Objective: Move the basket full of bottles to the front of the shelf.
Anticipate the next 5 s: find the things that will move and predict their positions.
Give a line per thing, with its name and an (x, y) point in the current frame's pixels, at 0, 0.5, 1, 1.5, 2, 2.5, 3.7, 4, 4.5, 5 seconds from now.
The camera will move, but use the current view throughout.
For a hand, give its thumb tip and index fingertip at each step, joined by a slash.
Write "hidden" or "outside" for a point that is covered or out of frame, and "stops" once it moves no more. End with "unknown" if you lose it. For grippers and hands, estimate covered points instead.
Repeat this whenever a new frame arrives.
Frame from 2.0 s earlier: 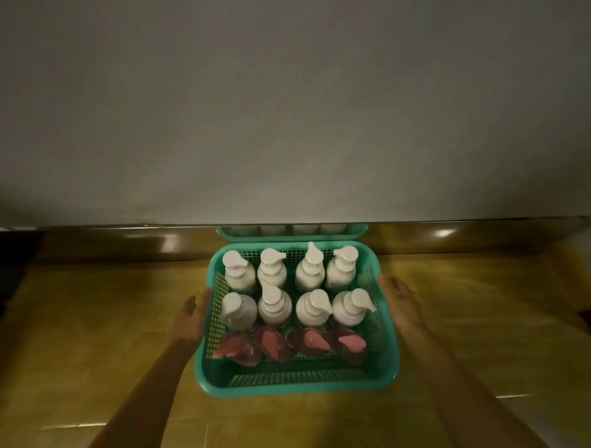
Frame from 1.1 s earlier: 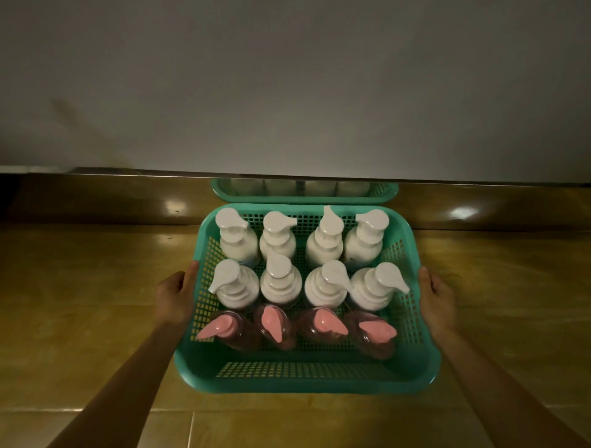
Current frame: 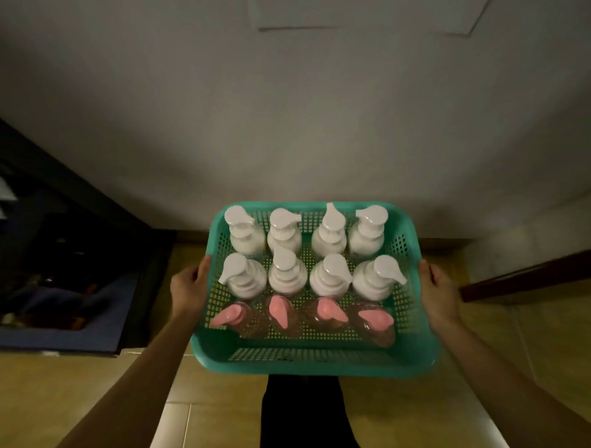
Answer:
teal plastic basket: (314, 290) (307, 353) outside outside outside hidden hidden hidden outside outside
tall white pump bottle: (246, 233) (224, 265) (181, 379) outside outside outside hidden hidden outside outside
tall white pump bottle: (284, 232) (273, 264) (239, 390) outside outside outside hidden hidden outside outside
tall white pump bottle: (330, 233) (330, 271) (305, 418) outside outside hidden hidden hidden outside outside
tall white pump bottle: (368, 232) (380, 277) outside outside outside hidden hidden hidden outside outside
white pump bottle with blue label: (244, 276) (218, 327) outside outside outside outside hidden hidden outside outside
white pump bottle with blue label: (287, 272) (273, 323) outside outside outside hidden hidden hidden outside outside
white pump bottle with blue label: (331, 276) (328, 334) outside outside outside hidden hidden hidden outside outside
white pump bottle with blue label: (376, 278) (389, 342) outside outside outside hidden hidden hidden outside outside
clear pink pump bottle: (240, 319) (210, 386) outside outside outside outside hidden hidden outside outside
clear pink pump bottle: (282, 314) (263, 386) outside outside outside hidden hidden hidden outside outside
clear pink pump bottle: (327, 313) (322, 390) outside outside outside hidden hidden hidden outside outside
clear pink pump bottle: (375, 323) (385, 415) outside outside hidden hidden hidden hidden outside outside
left hand: (208, 256)/(212, 281) (176, 294)/(178, 327) (113, 413)/outside outside outside outside unknown
right hand: (423, 261)/(412, 268) (456, 310)/(443, 326) outside outside outside unknown

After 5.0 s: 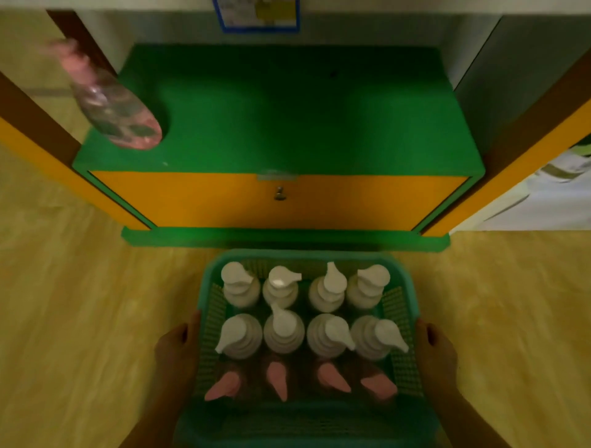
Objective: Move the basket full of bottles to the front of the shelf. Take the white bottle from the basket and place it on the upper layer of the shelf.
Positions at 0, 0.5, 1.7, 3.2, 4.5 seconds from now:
teal plastic basket: (308, 353) (299, 336) (301, 327) stops
tall white pump bottle: (240, 286) (237, 283) (250, 281) outside outside
tall white pump bottle: (329, 289) (316, 282) (316, 271) stops
tall white pump bottle: (367, 287) (351, 281) (353, 275) stops
white pump bottle with blue label: (239, 336) (235, 326) stops
white pump bottle with blue label: (284, 330) (275, 319) stops
white pump bottle with blue label: (330, 335) (319, 324) stops
white pump bottle with blue label: (376, 337) (357, 324) (364, 327) stops
clear pink pump bottle: (230, 384) (228, 367) stops
clear pink pump bottle: (277, 378) (269, 364) stops
clear pink pump bottle: (331, 377) (315, 365) stops
clear pink pump bottle: (377, 385) (359, 369) stops
left hand: (200, 311)/(208, 340) (200, 303)/(207, 329) (228, 274)/(233, 252) unknown
right hand: (422, 320)/(411, 334) (403, 305)/(400, 320) (271, 273)/(270, 250) unknown

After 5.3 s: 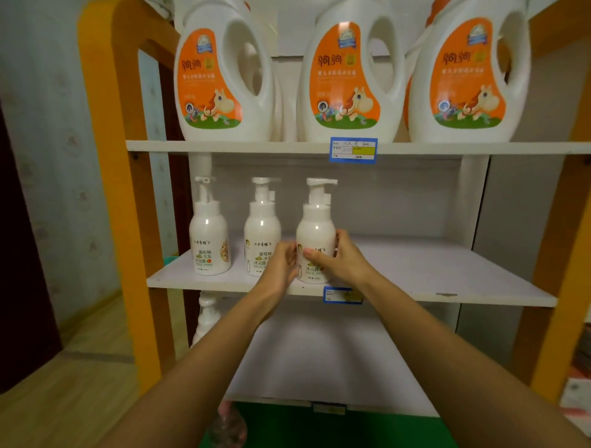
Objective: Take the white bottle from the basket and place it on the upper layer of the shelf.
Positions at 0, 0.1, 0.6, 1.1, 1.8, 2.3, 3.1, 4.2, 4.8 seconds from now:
tall white pump bottle: outside outside outside outside outside outside (305, 354) (335, 271) (426, 263)
tall white pump bottle: outside outside outside outside outside outside (384, 280) (373, 236) (372, 233)
left hand: (293, 245)/(315, 246) (296, 245)/(317, 247) (326, 358)/(334, 343) outside outside outside (320, 279)/(297, 255) (348, 214)/(327, 198) (436, 206)/(419, 214)
right hand: (303, 250)/(323, 232) (304, 249)/(323, 232) (362, 354)/(358, 328) outside outside outside (374, 203)/(389, 196) (379, 197)/(381, 173) (430, 282)/(444, 244)

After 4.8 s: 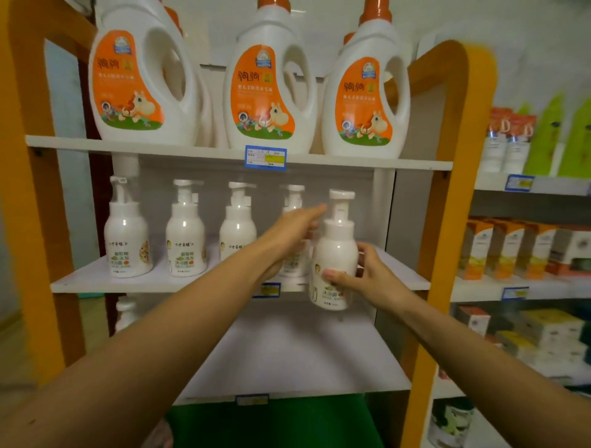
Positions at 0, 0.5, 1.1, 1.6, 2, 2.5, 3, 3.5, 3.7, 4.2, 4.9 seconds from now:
tall white pump bottle: (334, 259) (336, 241) (345, 236) stops
white pump bottle with blue label: outside outside outside outside outside outside outside outside (116, 444) (85, 433) (130, 424)
white pump bottle with blue label: outside outside outside outside outside outside outside (216, 435) (195, 372) (176, 352) (189, 348)
left hand: (326, 207)/(320, 214) (316, 236)/(326, 239) (311, 258)/(324, 252) outside outside outside outside (159, 409)/(145, 376) (123, 385)/(117, 348) (96, 368)/(90, 347) (134, 365)/(132, 343)
right hand: (324, 271)/(341, 240) (331, 249)/(338, 227) (338, 260)/(343, 240) outside outside unknown

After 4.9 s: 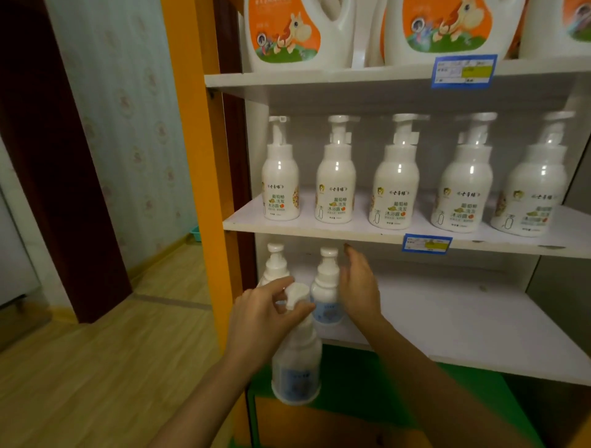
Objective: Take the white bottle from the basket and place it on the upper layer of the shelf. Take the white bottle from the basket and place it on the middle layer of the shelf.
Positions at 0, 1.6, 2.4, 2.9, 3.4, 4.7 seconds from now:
white pump bottle with blue label: (297, 353) (368, 295) (359, 288) stops
white pump bottle with blue label: outside outside outside outside outside (406, 389)
white pump bottle with blue label: outside outside outside outside outside (448, 319)
left hand: (319, 302)/(303, 282) (350, 282)/(354, 289) outside/(398, 434) unknown
right hand: (343, 266)/(343, 247) (366, 312)/(382, 282) outside/(451, 441) outside outside (446, 281)/(469, 271)

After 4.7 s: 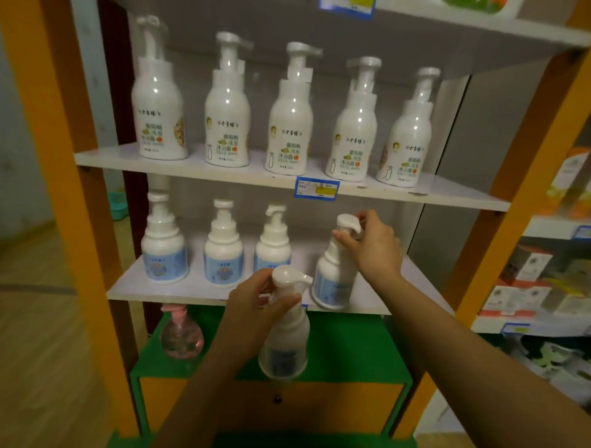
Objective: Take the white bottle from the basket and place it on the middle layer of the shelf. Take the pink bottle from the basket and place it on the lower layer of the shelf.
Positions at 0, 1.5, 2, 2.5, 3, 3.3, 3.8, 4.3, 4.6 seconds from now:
white pump bottle with blue label: (284, 328) (365, 293) (369, 262) (364, 258) (366, 263) stops
white pump bottle with blue label: (335, 266) (322, 254) stops
left hand: (298, 292)/(295, 274) (341, 297)/(355, 292) (356, 269)/(354, 267) (353, 268)/(362, 279) (324, 341)/(331, 326) outside/(261, 434) outside outside outside
right hand: (333, 227)/(354, 219) (367, 318)/(379, 284) (368, 279)/(380, 254) (381, 259)/(363, 260) (357, 335)/(356, 313) outside/(299, 421) outside outside outside

